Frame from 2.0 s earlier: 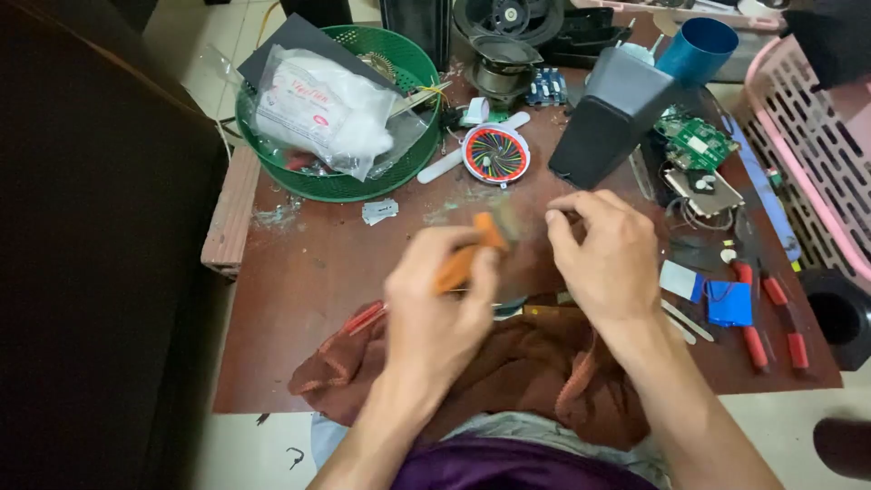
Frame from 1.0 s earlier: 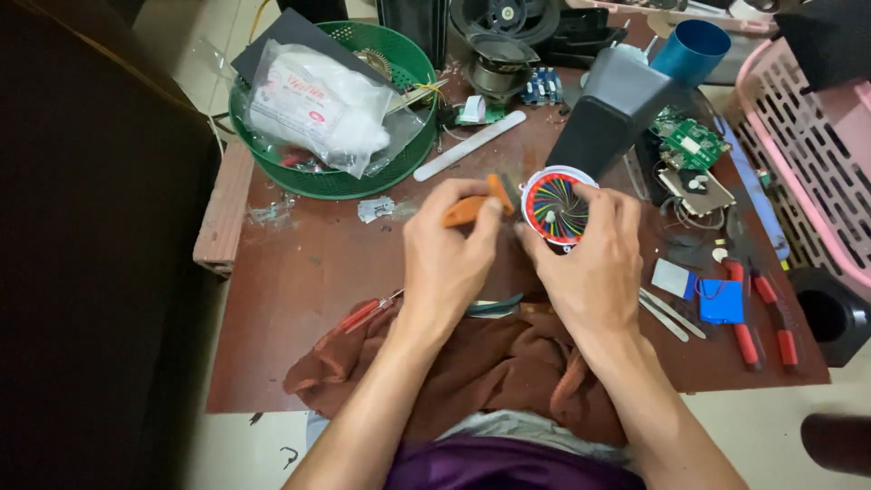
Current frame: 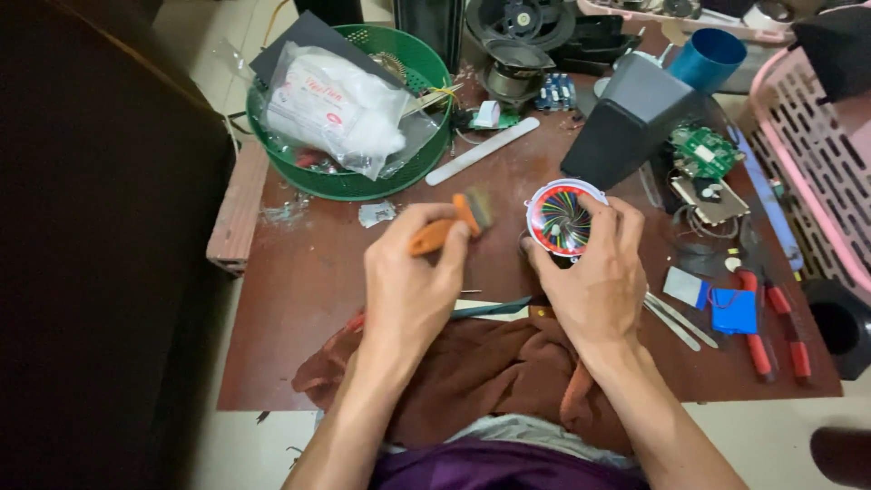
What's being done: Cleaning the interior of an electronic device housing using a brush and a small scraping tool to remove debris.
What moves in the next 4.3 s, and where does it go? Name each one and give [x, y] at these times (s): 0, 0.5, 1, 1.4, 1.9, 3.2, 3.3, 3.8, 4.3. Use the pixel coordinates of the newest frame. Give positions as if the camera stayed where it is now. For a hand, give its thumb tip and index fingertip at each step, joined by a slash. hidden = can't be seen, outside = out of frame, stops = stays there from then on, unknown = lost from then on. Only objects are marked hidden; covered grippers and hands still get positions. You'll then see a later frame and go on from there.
orange-handled paintbrush: [452, 225] [382, 255] [227, 284] [186, 277] [211, 274] [271, 255] [274, 254] [337, 256] [368, 223]
round white disc with colorful swirl pattern: [566, 219] [550, 224] stops
double-edge razor blade: [377, 214] [377, 214] [335, 215] [340, 229] [340, 233] [415, 257] [417, 256] [451, 210] [456, 210]
double-edge razor blade: hidden hidden hidden [344, 257] [359, 279] [449, 242] [452, 242] [483, 207] [486, 213]
left hand: [460, 227]/[460, 213] [382, 264]/[384, 245] [198, 282]/[202, 279] [149, 286]/[152, 282] [179, 277]/[185, 280] [246, 249]/[256, 249] [250, 248]/[259, 247] [328, 253]/[329, 244] [361, 220]/[361, 212]
right hand: [530, 248]/[582, 201] [518, 256]/[565, 205] [355, 245]/[340, 232] [364, 263]/[331, 236] [377, 269]/[349, 250] [464, 266]/[434, 258] [467, 265]/[433, 249] [471, 257]/[457, 225] [439, 279]/[421, 256]

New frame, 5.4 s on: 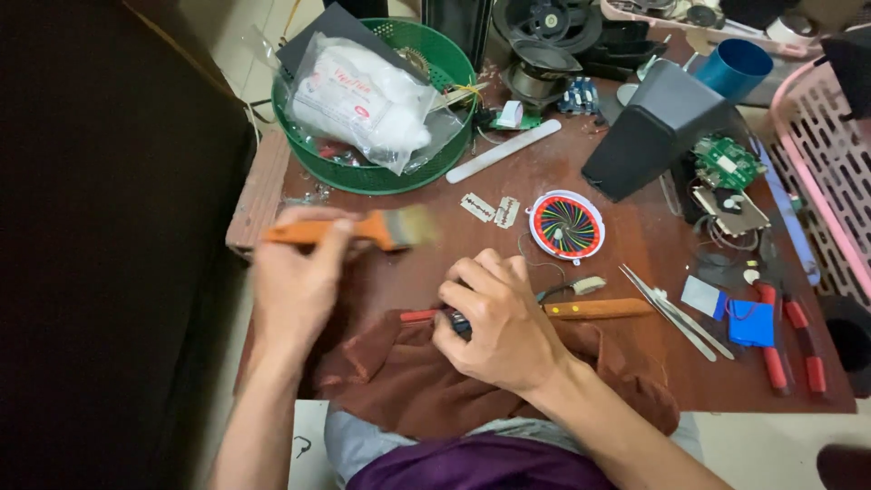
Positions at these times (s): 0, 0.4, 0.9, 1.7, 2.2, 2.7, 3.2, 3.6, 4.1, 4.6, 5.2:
orange-handled paintbrush: [351, 230] [357, 228] [332, 228] [344, 222] stops
round white disc with colorful swirl pattern: [566, 226] [566, 226] [566, 226] [578, 214] [586, 206] [630, 183] stops
black plastic speaker housing: [651, 131] [651, 131] [663, 136] [457, 204] [443, 197] [466, 210] [481, 222] [483, 221] [479, 219] stops
black front panel with speaker driver: hidden hidden hidden hidden [466, 185] [498, 196] [515, 210] [518, 209] [543, 196] [582, 201] [579, 212]
red-handled screwdriver: [433, 314] [465, 304] stops
left hand: [347, 222]/[350, 221] [318, 221]/[339, 225] [306, 216]/[283, 209] [479, 224]/[451, 188] [410, 208]/[431, 206] [458, 183]/[470, 209] [468, 192]/[499, 213] [468, 186]/[501, 218] [463, 184]/[492, 220] [442, 179]/[480, 209] [441, 180]/[470, 185]
right hand: [443, 312]/[454, 313] [631, 193]/[707, 165] [648, 165]/[714, 155] [537, 200]/[547, 166] [556, 226]/[567, 187] [462, 221]/[495, 190] [497, 267]/[495, 213] [497, 259]/[501, 209] [526, 249]/[525, 201] [617, 210]/[561, 189] [624, 218]/[578, 199]

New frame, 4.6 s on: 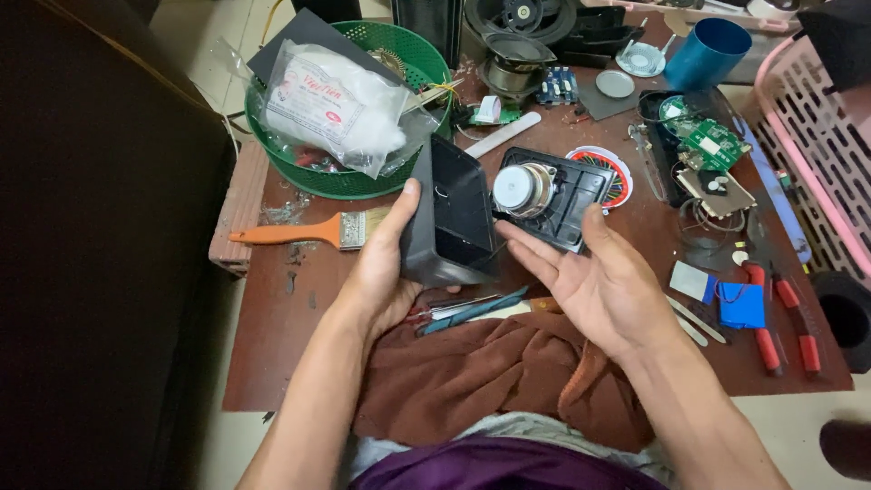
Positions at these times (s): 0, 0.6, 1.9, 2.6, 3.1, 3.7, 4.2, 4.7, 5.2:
orange-handled paintbrush: [317, 231] [317, 231] [317, 231] [317, 231] [317, 231] [317, 231] [317, 231] [369, 212] [580, 215]
black plastic speaker housing: [449, 214] [455, 214] [439, 217] [491, 199] [655, 150] [620, 143] [636, 170] [621, 162] [608, 186]
black front panel with speaker driver: [551, 197] [552, 208] [528, 224] [516, 223] stops
left hand: [415, 182]/[457, 210] [413, 183]/[446, 186] [397, 180]/[450, 193] [423, 159]/[484, 172] [512, 249]/[497, 246] [478, 267]/[463, 276] [448, 250]/[456, 245] [373, 223]/[362, 210] [536, 240]/[586, 205]
right hand: [592, 203]/[538, 185] [602, 211]/[556, 193] [555, 237]/[534, 227] [569, 213]/[523, 190] [708, 176]/[639, 130] [673, 163]/[614, 132] [694, 194]/[618, 147] [679, 172]/[618, 143] [675, 170]/[632, 177]

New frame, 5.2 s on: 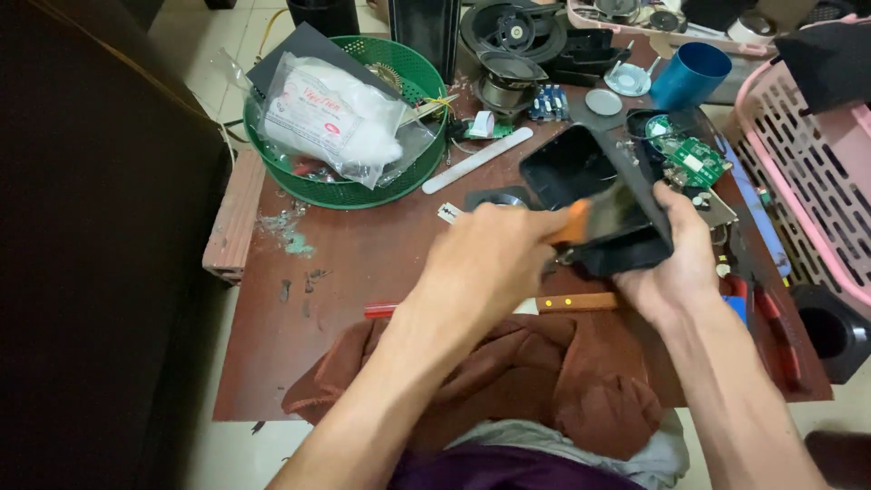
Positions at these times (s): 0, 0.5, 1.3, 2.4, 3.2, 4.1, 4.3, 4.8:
orange-handled paintbrush: [569, 226] [563, 208] [540, 178] [545, 169] [578, 198] [537, 178] [580, 194] [587, 204]
black plastic speaker housing: [596, 199] [584, 188] [590, 180] [610, 170] [609, 168] [625, 155] [615, 176] [598, 160]
left hand: [527, 249]/[575, 217] [536, 233]/[559, 207] [519, 208]/[532, 193] [546, 168]/[541, 163] [578, 208]/[584, 187] [540, 182]/[537, 170] [578, 207]/[582, 187] [595, 220]/[590, 206]
right hand: [658, 184]/[618, 190] [648, 168]/[628, 187] [653, 148]/[625, 168] [693, 140]/[622, 171] [655, 157]/[673, 126] [698, 159]/[659, 154] [691, 171]/[647, 140] [669, 175]/[622, 171]

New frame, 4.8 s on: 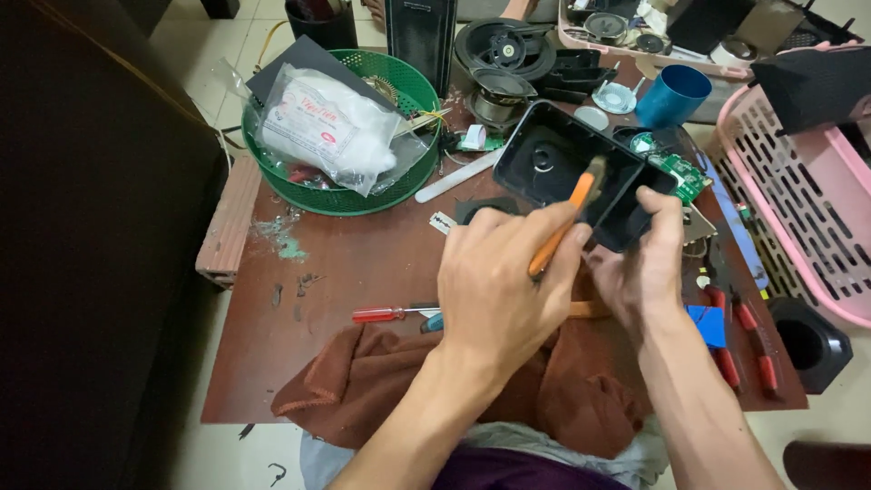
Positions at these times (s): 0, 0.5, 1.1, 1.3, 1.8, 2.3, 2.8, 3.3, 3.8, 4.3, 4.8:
orange-handled paintbrush: [569, 215] [394, 235] [386, 232] stops
black plastic speaker housing: [582, 174] [613, 177] [634, 183] [638, 180] [644, 177] [618, 180] [627, 174] [599, 188] [563, 194] [556, 197] [554, 196]
red-handled screwdriver: [399, 313] [399, 313] [399, 313] [399, 313] [374, 292] [347, 280] [360, 267] stops
blue-handled toothbrush: [438, 321] [438, 321] [438, 321] [438, 321] [508, 282] [431, 199] [421, 210] stops
wooden-handled knife: [578, 309] [578, 309] [578, 309] [578, 309] [578, 309] [578, 309] [524, 306] [513, 309] [491, 282] [540, 262] [556, 271]
left hand: [576, 230]/[572, 217] [377, 236]/[387, 226] [465, 284]/[455, 280] [463, 307]/[459, 308] [455, 299]/[471, 283] [412, 227]/[421, 200] [519, 315]/[527, 312] [493, 333]/[489, 314] [513, 272]/[516, 249] [546, 270]/[551, 244] [563, 280]/[574, 248]
right hand: [648, 190]/[605, 185] [657, 211]/[601, 197] [667, 230]/[621, 209] [672, 226]/[624, 203] [679, 224]/[629, 202] [649, 229]/[608, 206] [642, 232]/[609, 202] [623, 234]/[596, 220] [589, 234]/[583, 216] [588, 232]/[584, 216] [580, 221]/[575, 223]

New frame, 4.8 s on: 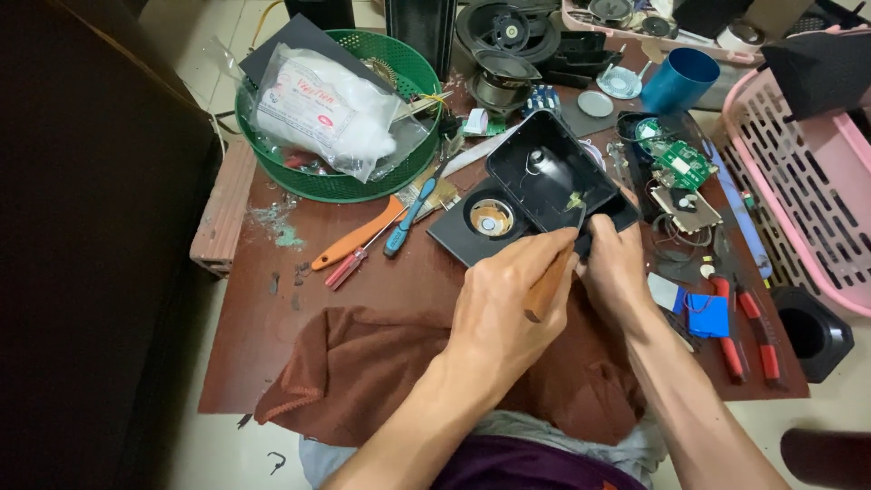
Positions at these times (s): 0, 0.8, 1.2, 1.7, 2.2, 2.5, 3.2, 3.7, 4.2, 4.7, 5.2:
wooden-handled knife: [563, 259] [566, 253] [496, 220] [522, 241] [540, 255] [556, 269] [518, 241] [543, 243] [600, 276] [512, 217] [530, 228]
left hand: [569, 268]/[580, 236] [586, 261]/[589, 237] [529, 208]/[528, 202] [550, 239]/[554, 225] [559, 249]/[564, 234] [576, 259]/[580, 237] [548, 238]/[540, 224] [555, 238]/[567, 221] [583, 255]/[596, 240] [534, 216]/[544, 202] [545, 226]/[559, 213]
right hand: [585, 208]/[579, 210] [587, 224]/[601, 181] [573, 222]/[582, 201] [583, 224]/[591, 207] [585, 220]/[586, 213] [579, 219]/[578, 217] [587, 234]/[595, 215] [576, 226]/[586, 214] [587, 229]/[601, 208] [576, 224]/[584, 200] [574, 224]/[583, 196]

